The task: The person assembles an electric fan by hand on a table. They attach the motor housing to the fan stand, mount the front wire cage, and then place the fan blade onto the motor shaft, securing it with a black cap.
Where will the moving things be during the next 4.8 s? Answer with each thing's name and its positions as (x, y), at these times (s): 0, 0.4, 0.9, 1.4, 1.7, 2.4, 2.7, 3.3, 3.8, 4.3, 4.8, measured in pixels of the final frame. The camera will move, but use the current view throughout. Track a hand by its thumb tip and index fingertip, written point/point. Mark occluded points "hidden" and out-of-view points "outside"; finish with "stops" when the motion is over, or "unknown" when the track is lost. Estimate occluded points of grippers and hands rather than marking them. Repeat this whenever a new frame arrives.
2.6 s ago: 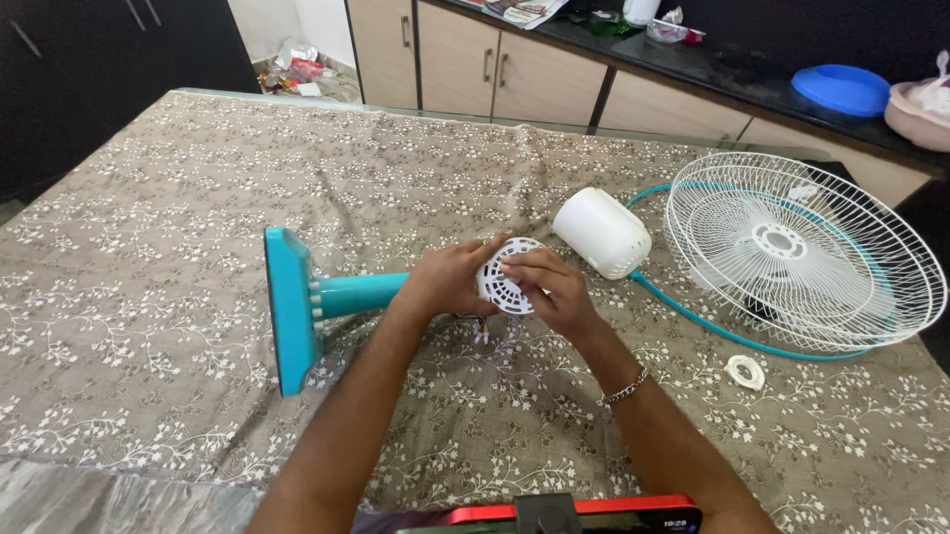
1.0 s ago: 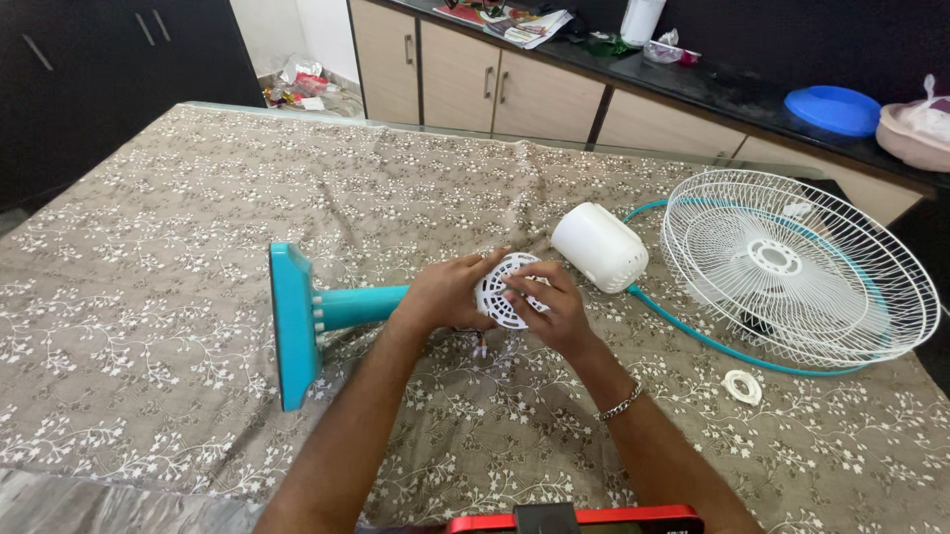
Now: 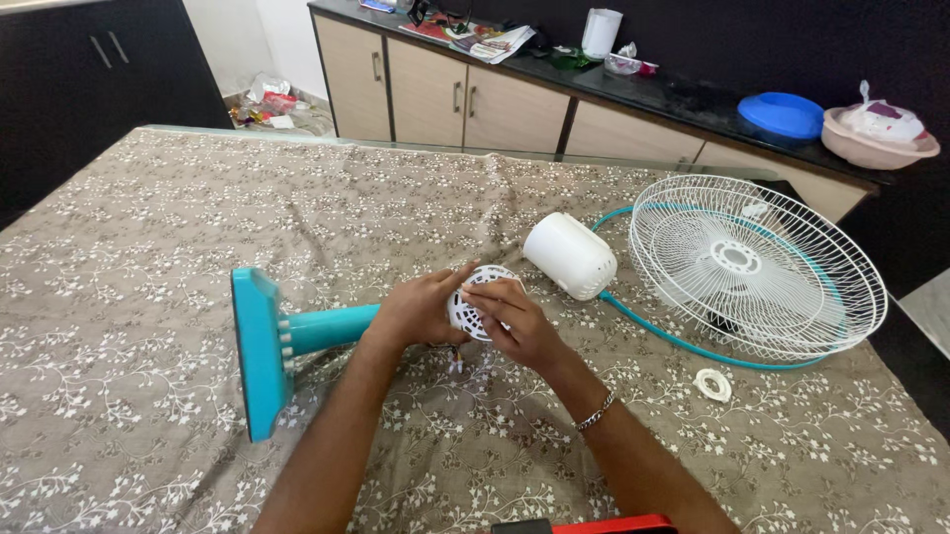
teal fan stand with motor: (343, 326) (344, 324) (346, 325) (344, 330) (343, 331) (346, 322) (346, 321) (347, 329) (351, 333) (339, 332) (359, 279)
green screwdriver: hidden hidden (482, 308) (587, 284) (612, 309) (614, 325) (616, 335) (621, 358) stops
left hand: (463, 343)/(477, 258) (465, 341)/(479, 258) (462, 346)/(479, 261) (468, 347)/(481, 264) (466, 354)/(482, 270) (470, 359)/(482, 280) (471, 366)/(486, 290) (454, 372)/(474, 307) (457, 363)/(439, 355) (449, 325)/(461, 337) (464, 308)/(450, 300)
right hand: (481, 317)/(468, 298) (478, 311)/(473, 292) (469, 321)/(471, 299) (571, 278)/(567, 267) (594, 311)/(610, 307) (595, 323)/(612, 319) (572, 327)/(585, 318) (526, 346)/(534, 327) (512, 355)/(519, 332) (512, 358)/(518, 343) (500, 365)/(512, 345)

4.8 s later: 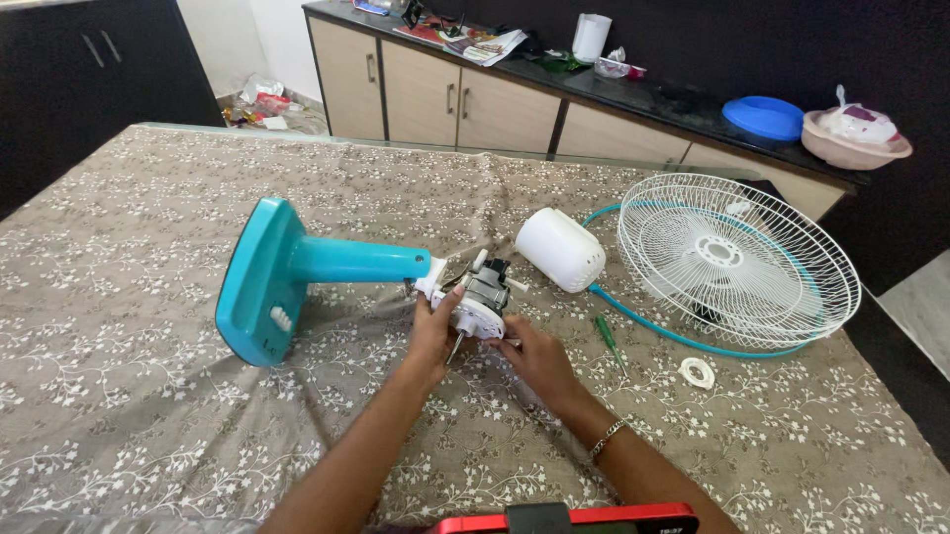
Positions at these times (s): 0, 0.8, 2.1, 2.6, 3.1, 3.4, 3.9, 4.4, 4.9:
teal fan stand with motor: (359, 261) (342, 265) (342, 268) (346, 267) (349, 268) (349, 269) (352, 270) (356, 286) (358, 290)
white plastic motor housing: (560, 249) (559, 250) (529, 279) (525, 276) (494, 278) (491, 284) (491, 286) (496, 286) (500, 285)
left hand: (459, 289)/(446, 284) (453, 299)/(440, 286) (451, 299)/(433, 288) (451, 302)/(438, 290) (453, 305)/(422, 291) (457, 306)/(421, 292) (462, 311)/(433, 289) (474, 317)/(446, 292) (488, 331)/(447, 291)
right hand: (493, 344)/(504, 325) (561, 269)/(614, 237) (565, 291)/(568, 249) (562, 267)/(563, 244) (543, 243)/(516, 242) (541, 251)/(520, 243) (532, 254)/(516, 246) (537, 252)/(522, 245) (541, 253)/(526, 247)

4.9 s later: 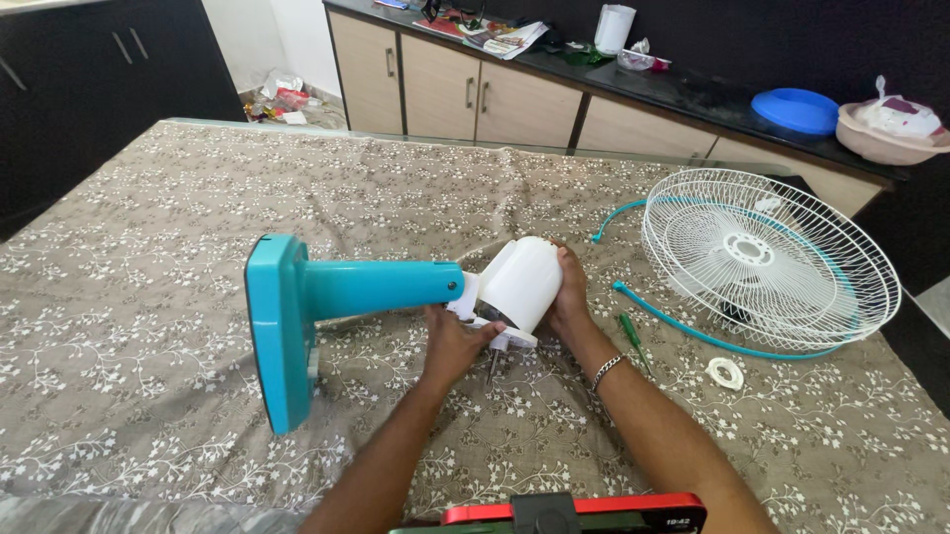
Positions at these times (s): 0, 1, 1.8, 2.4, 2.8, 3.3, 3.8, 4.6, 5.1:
teal fan stand with motor: (380, 286) (378, 264) (375, 269) (374, 269) (374, 269) (377, 268) (372, 273) (363, 254) (366, 255)
white plastic motor housing: (521, 282) (515, 283) (517, 290) (516, 288) (516, 288) (516, 288) (514, 294) (505, 297) (511, 290)
left hand: (509, 328)/(468, 287) (444, 310)/(449, 302) (446, 321)/(446, 305) (433, 287)/(452, 303) (437, 280)/(451, 298) (431, 266)/(451, 291) (429, 261)/(465, 280) (417, 242)/(458, 263) (420, 242)/(460, 261)
right hand: (563, 249)/(547, 243) (561, 252)/(550, 244) (566, 260)/(555, 252) (564, 261)/(555, 251) (565, 262)/(556, 253) (560, 262)/(553, 250) (545, 273)/(541, 247) (541, 266)/(529, 249) (550, 263)/(535, 249)

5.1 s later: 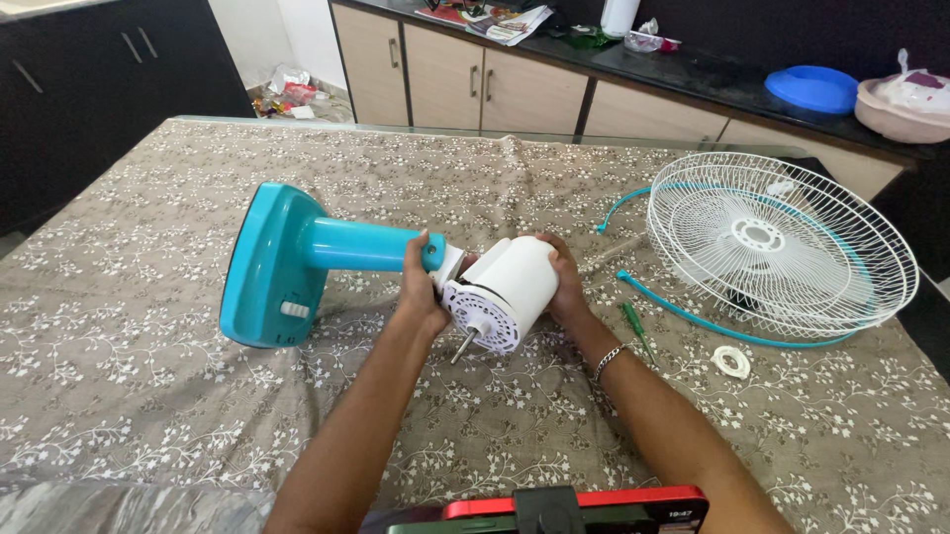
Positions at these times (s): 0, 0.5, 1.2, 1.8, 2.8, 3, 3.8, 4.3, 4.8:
teal fan stand with motor: (368, 248) (371, 250) (377, 251) (373, 260) (380, 288) (383, 286) (386, 281) (393, 275) (399, 275)
white plastic motor housing: (514, 280) (513, 282) (504, 299) (495, 296) (511, 292) (518, 303) (526, 304) stops
left hand: (421, 234)/(462, 252) (424, 239)/(464, 252) (429, 249)/(459, 270) (419, 248)/(465, 269) (450, 269)/(479, 281) (458, 281)/(479, 300) (508, 307)/(502, 241) (517, 296)/(502, 226) (517, 296)/(516, 239)
right hand: (553, 252)/(538, 238) (547, 255)/(534, 242) (534, 262)/(517, 248) (505, 328)/(490, 273) (519, 328)/(532, 264) (519, 318)/(534, 257) (545, 319)/(561, 252) (541, 308)/(570, 249) (542, 309)/(573, 251)

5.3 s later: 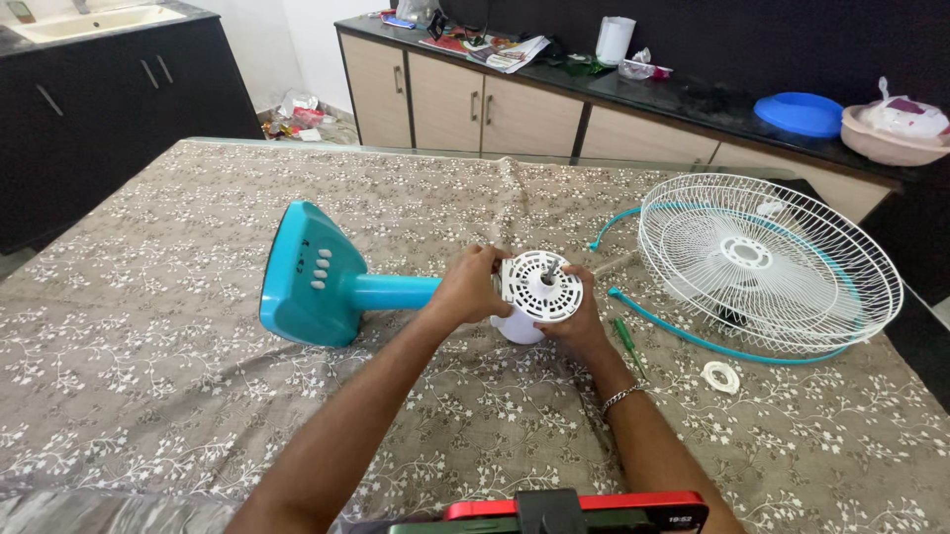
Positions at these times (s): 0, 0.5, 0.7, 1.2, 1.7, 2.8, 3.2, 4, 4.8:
teal fan stand with motor: (393, 291) (390, 292) (390, 294) (389, 295) (389, 289) (379, 296) stops
left hand: (508, 313)/(500, 258) (508, 323)/(507, 262) (505, 324)/(502, 278) (505, 321)/(497, 284) (519, 314)/(512, 239) (488, 291)/(498, 268) (500, 299)/(498, 251) (505, 320)/(494, 254) (528, 321)/(509, 246)
right hand: (532, 327)/(564, 267) (531, 324)/(561, 268) (530, 326)/(560, 269) (528, 329)/(558, 260) (515, 334)/(546, 268) (520, 331)/(544, 272) (517, 329)/(540, 275) (514, 336)/(536, 275) (511, 338)/(535, 271)

